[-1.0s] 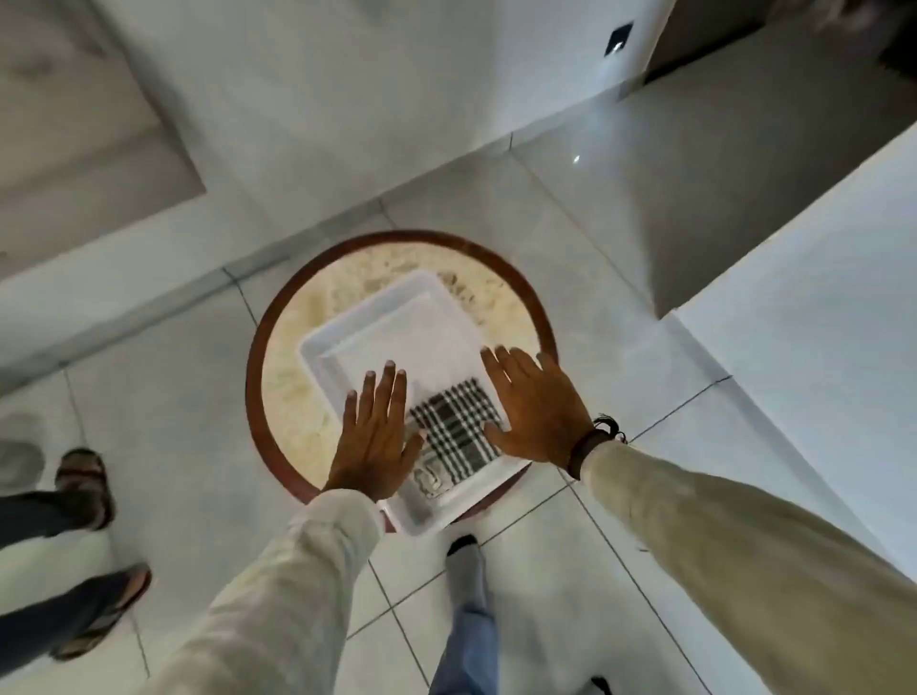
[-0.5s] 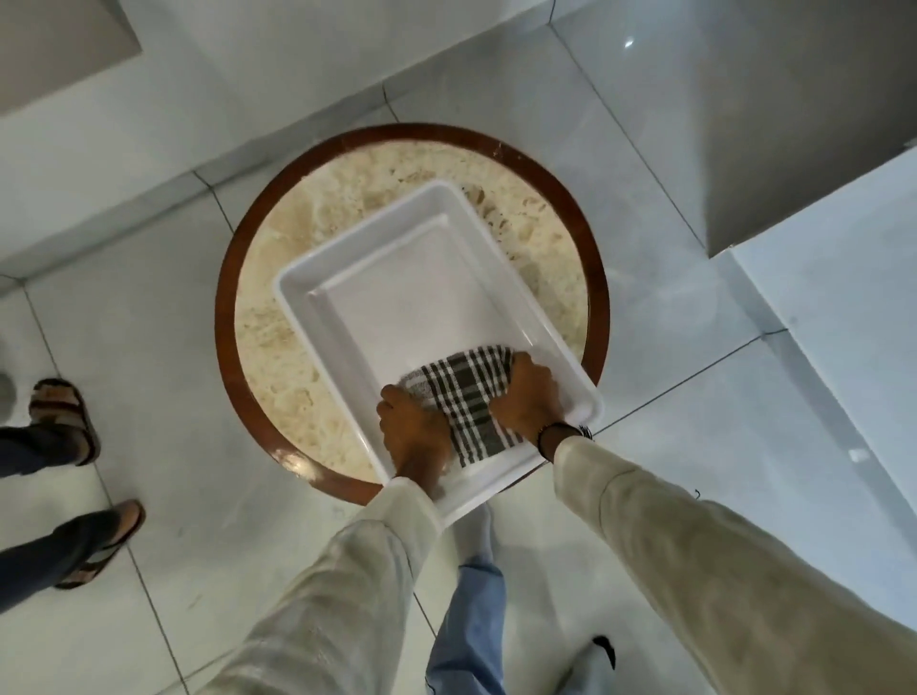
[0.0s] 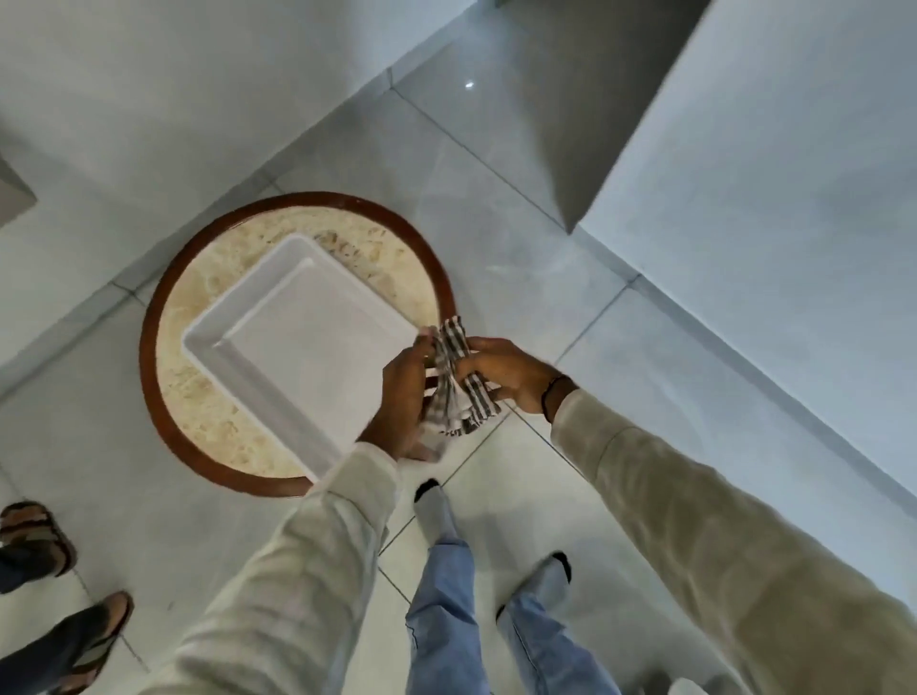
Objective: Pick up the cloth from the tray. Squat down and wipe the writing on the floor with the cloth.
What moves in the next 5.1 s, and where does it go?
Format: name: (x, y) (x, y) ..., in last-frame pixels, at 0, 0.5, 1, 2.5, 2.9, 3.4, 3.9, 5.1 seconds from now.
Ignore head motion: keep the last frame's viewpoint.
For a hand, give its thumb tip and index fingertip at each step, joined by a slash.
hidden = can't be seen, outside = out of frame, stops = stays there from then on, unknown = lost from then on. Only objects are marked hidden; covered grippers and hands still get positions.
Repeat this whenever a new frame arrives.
black and white checkered cloth: (454, 381) (663, 457) (626, 464) (609, 467) (623, 443) (621, 449) (602, 434) (586, 449)
left hand: (431, 340)/(450, 354) (611, 433)/(604, 430) (555, 442)/(557, 420) stops
right hand: (458, 379)/(443, 358) (671, 453)/(665, 441) (624, 474)/(626, 459) (592, 471)/(609, 457) (611, 447)/(624, 434) (608, 453)/(623, 439) (590, 440)/(600, 424) (590, 447)/(588, 443)

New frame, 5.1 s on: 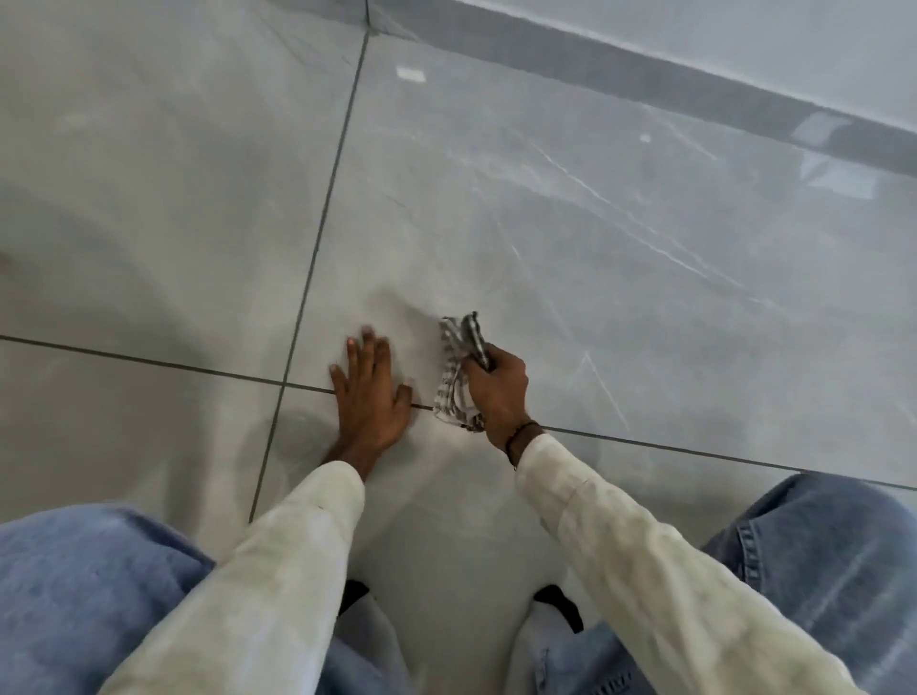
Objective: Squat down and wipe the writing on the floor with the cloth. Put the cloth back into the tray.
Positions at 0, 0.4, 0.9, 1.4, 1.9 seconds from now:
black and white checkered cloth: (461, 370) (501, 352) hidden hidden hidden
left hand: (402, 383)/(380, 343) (510, 267)/(536, 299) unknown
right hand: (465, 360)/(456, 357) (510, 291)/(448, 310) unknown

